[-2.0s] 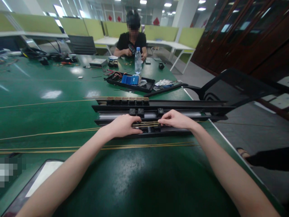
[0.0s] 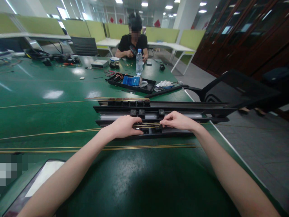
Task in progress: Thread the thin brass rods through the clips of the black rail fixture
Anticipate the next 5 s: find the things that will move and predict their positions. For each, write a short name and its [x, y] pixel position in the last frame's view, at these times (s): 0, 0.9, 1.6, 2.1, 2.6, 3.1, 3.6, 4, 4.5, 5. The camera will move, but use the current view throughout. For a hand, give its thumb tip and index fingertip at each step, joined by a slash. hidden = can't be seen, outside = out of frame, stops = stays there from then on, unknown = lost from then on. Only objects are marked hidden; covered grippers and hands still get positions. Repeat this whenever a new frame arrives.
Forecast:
thin brass rod: [150, 125] [151, 125] [153, 124] [153, 124] [153, 124] [153, 124] stops
right hand: [160, 122]/[164, 128] [161, 122]/[164, 128] [163, 123]/[166, 129] [163, 123]/[166, 129] [161, 124]/[165, 129] [160, 124]/[164, 129] [160, 124]/[165, 128] [161, 123]/[165, 127] [163, 123]/[160, 123] [159, 122]/[159, 125]

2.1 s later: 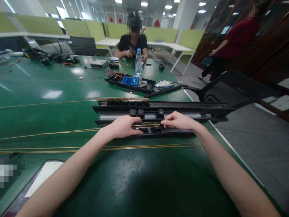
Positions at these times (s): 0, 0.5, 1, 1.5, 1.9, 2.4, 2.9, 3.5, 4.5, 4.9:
thin brass rod: [152, 124] [152, 124] [152, 124] [153, 124] [154, 123] [155, 122] [154, 123] [150, 124] [155, 124] [158, 123]
left hand: [143, 133]/[141, 124] [142, 133]/[140, 124] [141, 133]/[142, 121] [143, 133]/[144, 126] [144, 132]/[142, 127] [144, 132]/[142, 127] [143, 132]/[140, 127] [144, 124]/[143, 124] [143, 125]/[146, 125] [144, 125]/[147, 125]
right hand: [162, 122]/[165, 128] [160, 124]/[164, 129] [159, 123]/[163, 129] [159, 124]/[164, 128] [160, 123]/[164, 127] [161, 123]/[158, 123] [158, 122]/[158, 125] [151, 124]/[153, 127] [157, 124]/[159, 126] [167, 124]/[173, 128]

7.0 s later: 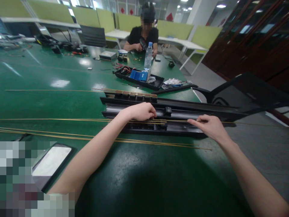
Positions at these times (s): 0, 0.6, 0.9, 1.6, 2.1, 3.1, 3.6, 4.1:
thin brass rod: [175, 120] [176, 121] [176, 120] [177, 120] [179, 120] [181, 120] stops
right hand: [189, 121]/[197, 126] [190, 121]/[199, 127] [191, 121]/[200, 127] [192, 121]/[201, 128] [192, 121]/[202, 128] [195, 121]/[204, 128] stops

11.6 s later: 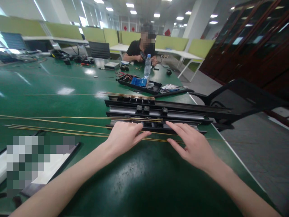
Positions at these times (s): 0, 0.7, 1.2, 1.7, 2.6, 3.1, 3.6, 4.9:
thin brass rod: [147, 131] [139, 132] [130, 135] [129, 134] [130, 132] [130, 131] [130, 132] [120, 133]
left hand: [149, 133]/[137, 134] [128, 132]/[126, 133] [122, 134]/[122, 134] [126, 134]/[127, 135] [127, 133]/[128, 134] [135, 145]/[140, 134] [143, 152]/[147, 134] [151, 155]/[152, 136]
right hand: [172, 140]/[168, 124] [161, 136]/[157, 135] [158, 140]/[154, 135] [164, 136]/[161, 137] [164, 135]/[159, 136] [223, 129]/[217, 130] [221, 135]/[219, 132] [204, 145]/[201, 136]

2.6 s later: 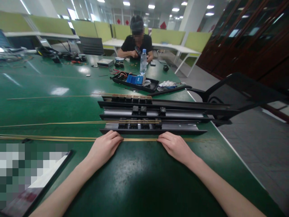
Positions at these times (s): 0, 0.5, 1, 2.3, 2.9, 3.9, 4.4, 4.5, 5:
thin brass rod: [124, 139] [124, 139] [124, 139] [113, 140] [113, 140] [114, 141] [112, 141] stops
bunch of thin brass rods: [104, 139] [107, 138] [113, 139] [103, 141] [108, 141] [111, 141] [110, 143] [110, 143] [108, 143]
left hand: [121, 141]/[123, 140] [130, 155]/[135, 141] [139, 162]/[143, 141] [148, 165]/[148, 142] [149, 163]/[151, 141] [158, 161]/[158, 141] [162, 161]/[162, 142] [162, 161]/[162, 142] [164, 166]/[163, 143]
right hand: [162, 141]/[157, 142] [226, 132]/[219, 131] [223, 137]/[220, 133] [205, 149]/[201, 139] [208, 145]/[205, 135] unknown

